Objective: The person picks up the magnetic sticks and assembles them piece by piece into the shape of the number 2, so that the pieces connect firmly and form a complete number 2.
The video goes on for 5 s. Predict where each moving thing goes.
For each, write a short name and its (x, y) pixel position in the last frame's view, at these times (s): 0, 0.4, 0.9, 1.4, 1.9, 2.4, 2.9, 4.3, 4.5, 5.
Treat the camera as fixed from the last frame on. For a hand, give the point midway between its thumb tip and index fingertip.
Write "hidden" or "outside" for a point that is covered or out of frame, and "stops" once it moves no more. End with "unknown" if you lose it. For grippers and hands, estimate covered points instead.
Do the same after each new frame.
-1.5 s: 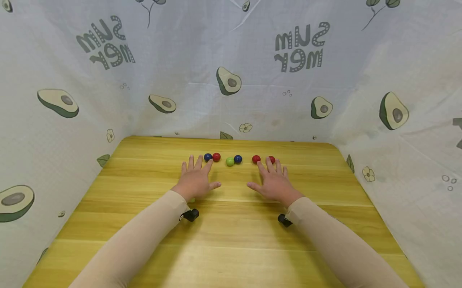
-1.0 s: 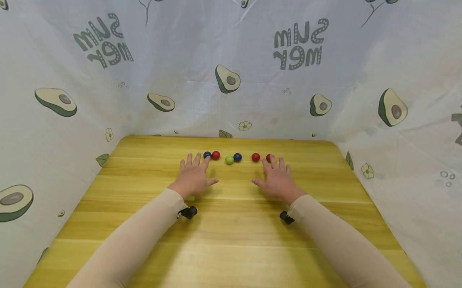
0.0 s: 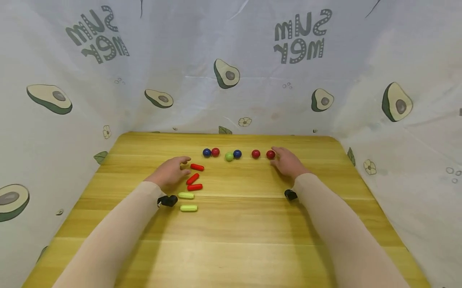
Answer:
red magnetic ball: (271, 154) (270, 155) (275, 158) (274, 162) (269, 165) (261, 168) (258, 169) stops
red magnetic stick: (197, 167) (197, 167) (198, 168) (196, 164) (212, 165) (224, 167) (234, 169) (248, 170) stops
left hand: (198, 166) (202, 166) (204, 168) (202, 166) (219, 167) (231, 169) (240, 170) (253, 171) (253, 171) (248, 168)
right hand: (280, 154) (278, 154) (282, 159) (280, 163) (274, 167) (266, 169) (263, 171) stops

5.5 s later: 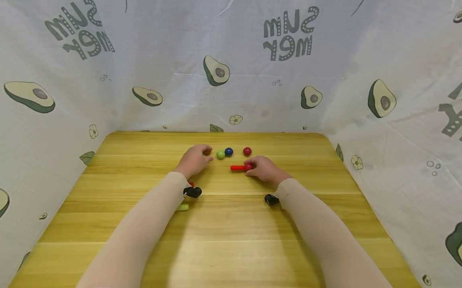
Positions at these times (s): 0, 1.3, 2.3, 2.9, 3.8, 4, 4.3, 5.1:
blue magnetic ball: hidden (198, 151) (195, 154) (195, 158) (205, 162) (208, 163) (211, 165) (223, 168)
left hand: (221, 154) (206, 150) (204, 154) (204, 158) (214, 162) (217, 163) (221, 165) (233, 169)

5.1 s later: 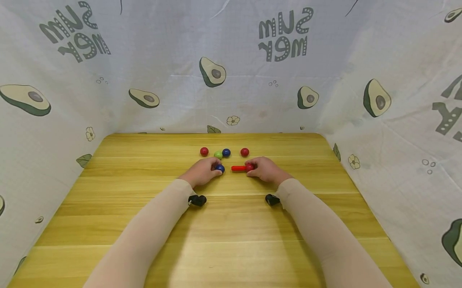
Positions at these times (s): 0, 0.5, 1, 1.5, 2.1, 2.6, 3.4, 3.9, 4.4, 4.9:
left hand: (230, 170) (235, 170) (237, 169) (237, 170) (236, 171) (236, 170) (222, 165) (203, 166) (192, 178) (190, 181)

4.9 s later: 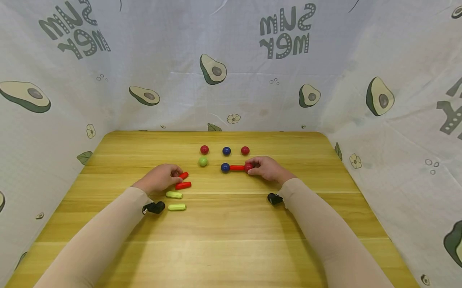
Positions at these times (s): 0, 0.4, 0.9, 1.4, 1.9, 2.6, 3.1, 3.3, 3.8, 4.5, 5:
red magnetic stick: (183, 176) (183, 176) (183, 176) (183, 177) (183, 176) (181, 173) (178, 163) (184, 162) (207, 174) (237, 179) (243, 178)
left hand: (190, 179) (190, 179) (190, 180) (190, 180) (192, 177) (191, 176) (189, 163) (194, 161) (217, 174) (246, 183) (253, 183)

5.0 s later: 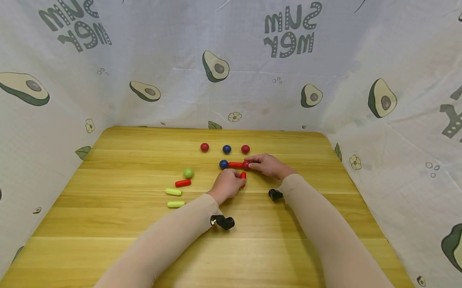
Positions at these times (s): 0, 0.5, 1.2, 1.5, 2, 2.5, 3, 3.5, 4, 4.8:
left hand: (253, 182) (256, 180) (256, 176) (255, 174) (256, 174) (253, 174) (223, 167) (200, 170) stops

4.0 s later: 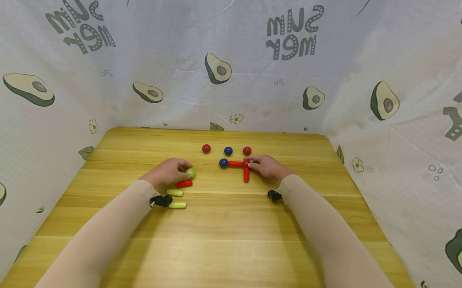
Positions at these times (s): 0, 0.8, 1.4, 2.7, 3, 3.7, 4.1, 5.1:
light green magnetic ball: (191, 173) (190, 172) (191, 172) (212, 174) (219, 178) (231, 183) (237, 185) (245, 185)
left hand: (199, 173) (200, 174) (200, 174) (222, 177) (229, 181) (241, 184) (248, 186) (254, 188)

